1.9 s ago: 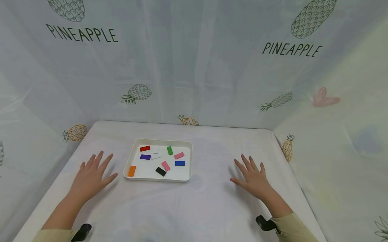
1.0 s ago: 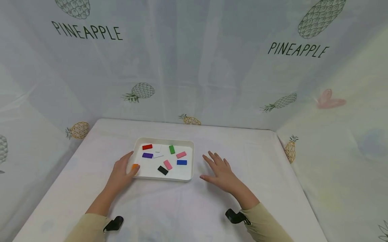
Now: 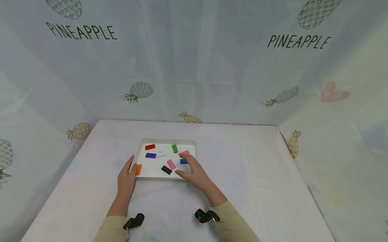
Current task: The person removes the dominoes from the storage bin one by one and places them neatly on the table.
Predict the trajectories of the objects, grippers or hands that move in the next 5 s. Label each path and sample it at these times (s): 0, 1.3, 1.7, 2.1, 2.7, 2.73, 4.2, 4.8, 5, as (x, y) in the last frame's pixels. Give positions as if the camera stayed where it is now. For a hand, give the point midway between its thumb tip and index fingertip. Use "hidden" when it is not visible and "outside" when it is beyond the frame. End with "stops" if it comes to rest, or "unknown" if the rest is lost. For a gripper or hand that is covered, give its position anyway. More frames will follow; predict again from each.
black domino: (167, 170) (167, 170) (168, 169) (168, 169) (172, 167) (173, 167) (208, 160) stops
right hand: (177, 165) (167, 173) (167, 173) (167, 172) (172, 171) (173, 171) (209, 162) stops

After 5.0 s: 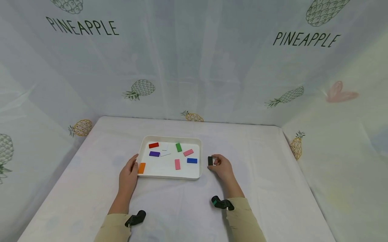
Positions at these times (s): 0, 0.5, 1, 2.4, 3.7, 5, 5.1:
right hand: (211, 163) (210, 164) (210, 164) (181, 164) (177, 167) stops

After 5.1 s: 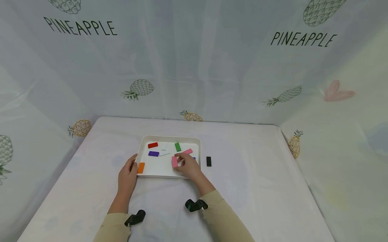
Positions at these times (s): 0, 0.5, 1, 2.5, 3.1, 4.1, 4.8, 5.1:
pink domino: (175, 161) (183, 159) (200, 158) (215, 162) stops
right hand: (174, 164) (182, 161) (201, 159) (216, 164) stops

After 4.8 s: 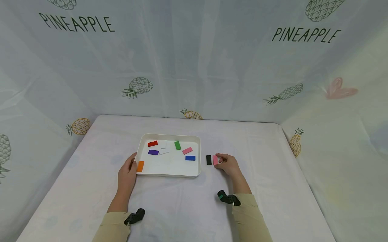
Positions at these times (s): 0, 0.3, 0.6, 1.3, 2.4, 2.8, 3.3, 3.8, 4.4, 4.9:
right hand: (217, 162) (217, 162) (218, 162) (202, 162) (190, 161) (190, 163) (190, 165) stops

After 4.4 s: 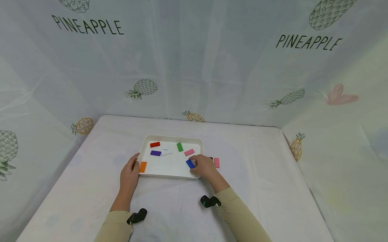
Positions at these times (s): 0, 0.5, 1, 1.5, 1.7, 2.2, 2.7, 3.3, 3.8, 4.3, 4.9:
blue domino: (190, 164) (190, 165) (190, 165) (193, 167) (194, 166) (208, 162) (218, 162) (224, 162) stops
right hand: (190, 167) (190, 167) (190, 169) (193, 171) (195, 169) (208, 165) (220, 165) (226, 165) stops

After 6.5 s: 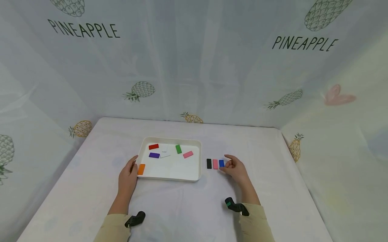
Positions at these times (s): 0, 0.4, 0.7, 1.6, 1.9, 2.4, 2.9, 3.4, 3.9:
right hand: (224, 164) (209, 162) (194, 165) (167, 162) (163, 160) (159, 159) stops

